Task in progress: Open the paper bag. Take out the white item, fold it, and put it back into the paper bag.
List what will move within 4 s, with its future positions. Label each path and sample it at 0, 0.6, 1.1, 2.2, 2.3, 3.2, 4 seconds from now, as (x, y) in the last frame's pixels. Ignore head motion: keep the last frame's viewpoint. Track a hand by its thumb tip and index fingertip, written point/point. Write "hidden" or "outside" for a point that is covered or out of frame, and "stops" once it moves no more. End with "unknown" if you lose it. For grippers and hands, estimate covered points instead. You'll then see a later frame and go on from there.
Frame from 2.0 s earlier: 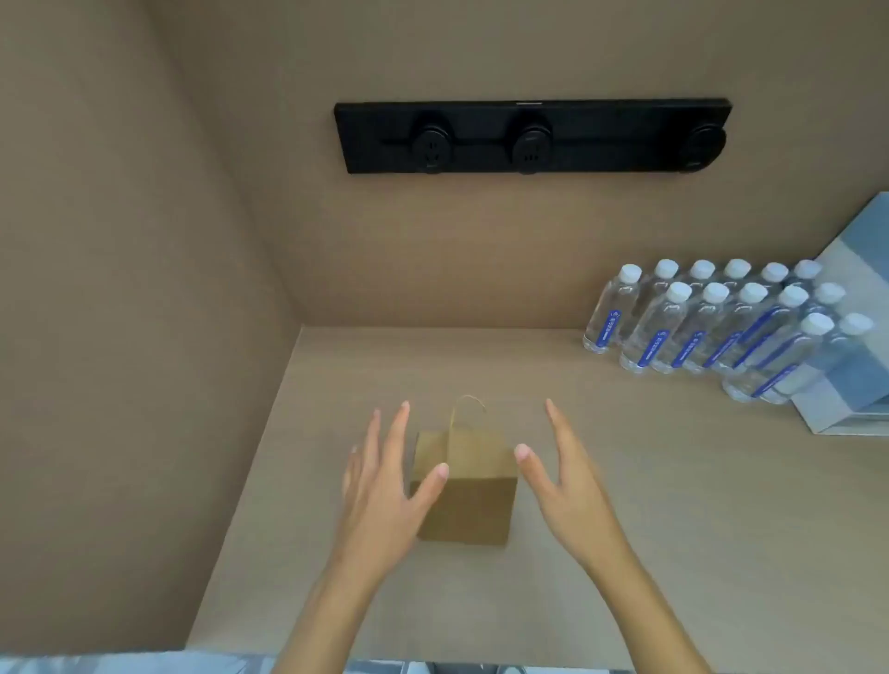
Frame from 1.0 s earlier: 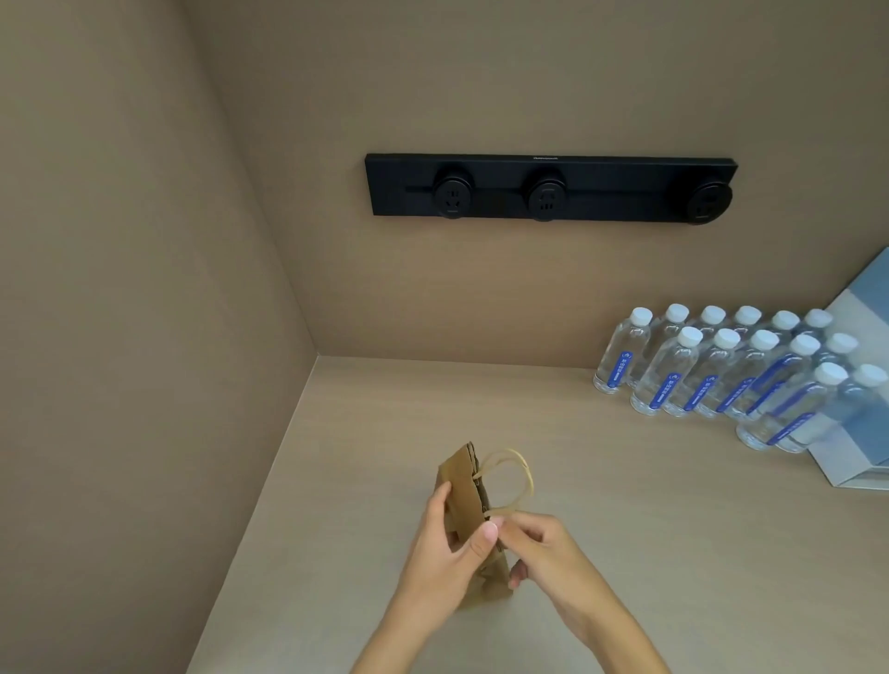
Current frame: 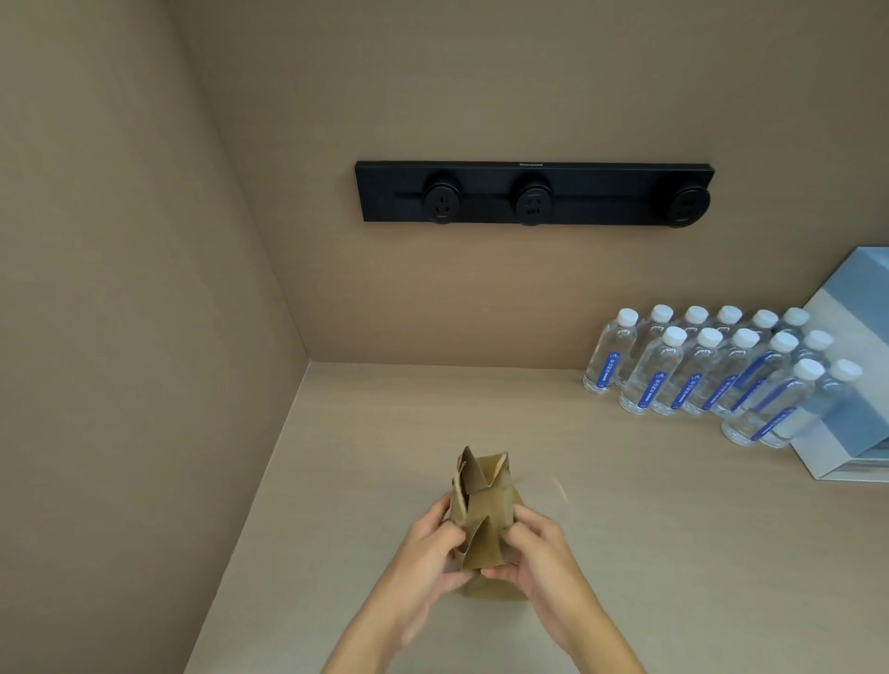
brown paper bag: (485, 521) (475, 516) (473, 519) (500, 525) (504, 526) (508, 515) (507, 542)
white tissue: hidden (477, 520) (477, 520) (477, 520) (482, 532) (486, 518) (533, 400)
left hand: (465, 537)/(486, 505) (410, 506)/(395, 520) (409, 488)/(420, 481) (444, 545)/(463, 475) (447, 547)/(464, 474) (452, 528)/(477, 471) (515, 400)/(523, 395)
right hand: (499, 534)/(473, 526) (537, 531)/(516, 468) (506, 553)/(498, 487) (549, 546)/(530, 546) (534, 543)/(524, 529) (502, 503)/(507, 500) (544, 320)/(523, 331)

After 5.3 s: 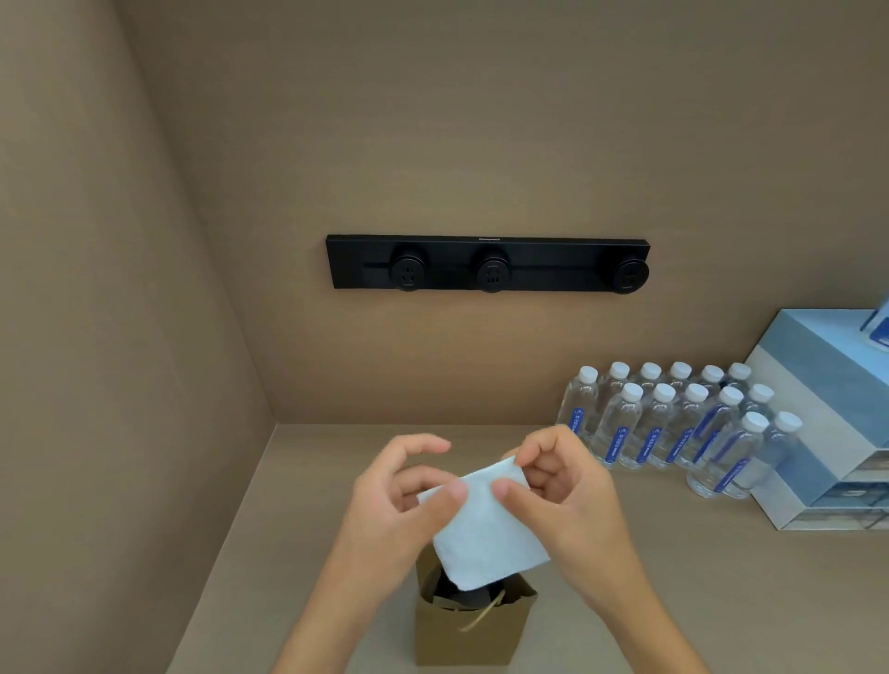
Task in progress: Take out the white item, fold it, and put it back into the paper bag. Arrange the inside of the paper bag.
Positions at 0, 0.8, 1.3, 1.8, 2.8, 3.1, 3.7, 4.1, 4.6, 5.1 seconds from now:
brown paper bag: (469, 618) (470, 588) (465, 587) (465, 599) (488, 602) (485, 598) (480, 592) (479, 584) (471, 576) (477, 583)
white tissue: (483, 525) (488, 533) (509, 530) (506, 509) (456, 614) hidden hidden hidden hidden hidden
left hand: (459, 495)/(456, 468) (438, 569)/(469, 551) (452, 529)/(468, 517) (465, 499)/(454, 551) (464, 659)/(450, 535) (455, 649)/(444, 532) (451, 638)/(441, 528) (450, 624)/(441, 523) (443, 620)/(429, 524) (445, 622)/(430, 530)
right hand: (498, 487)/(516, 474) (498, 535)/(488, 542) (502, 518)/(505, 511) (501, 509)/(482, 497) (463, 596)/(456, 603) (445, 600)/(446, 591) (458, 570)/(454, 586) (445, 589)/(444, 573) (451, 606)/(450, 612) (470, 621)/(472, 625)

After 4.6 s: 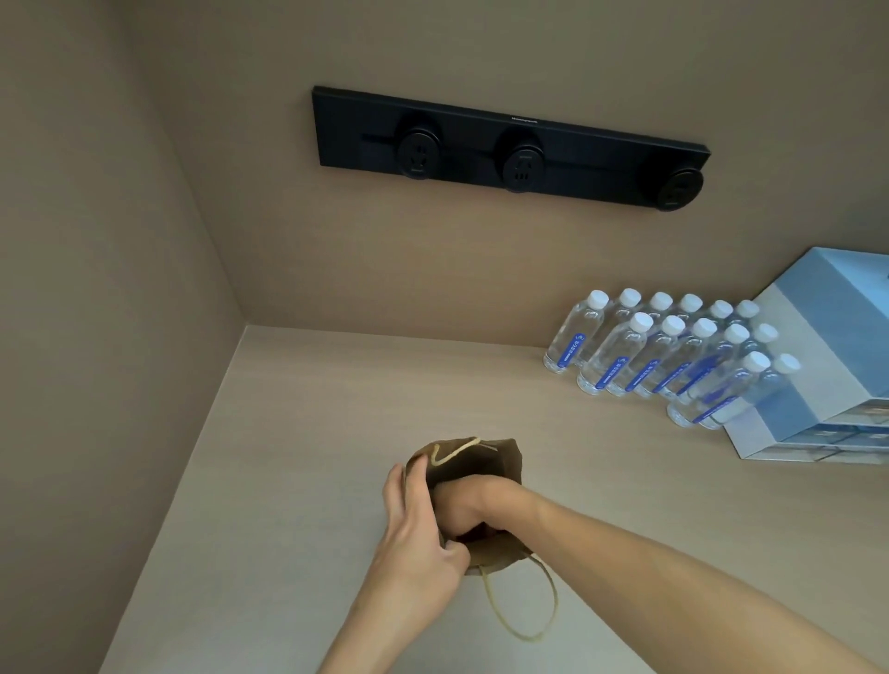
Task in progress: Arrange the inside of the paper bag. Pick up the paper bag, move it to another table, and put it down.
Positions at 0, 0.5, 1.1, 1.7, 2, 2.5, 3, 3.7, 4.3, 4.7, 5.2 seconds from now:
brown paper bag: (475, 503) (480, 510) (480, 501) (480, 497) (486, 498) (477, 503) (476, 522) (482, 536) outside outside outside
left hand: (446, 545)/(432, 449) (447, 547)/(433, 455) (452, 539)/(428, 451) (457, 535)/(449, 445) (467, 526)/(463, 439) (401, 462)/(401, 436) (440, 496)/(449, 505) (446, 523)/(448, 527) outside outside outside
right hand: (446, 525)/(443, 528) (464, 538)/(463, 539) (472, 506)/(480, 512) (463, 519)/(455, 512) (466, 512)/(459, 503) (589, 467)/(565, 447) (501, 484)/(509, 493) (518, 538)/(516, 534) outside outside outside

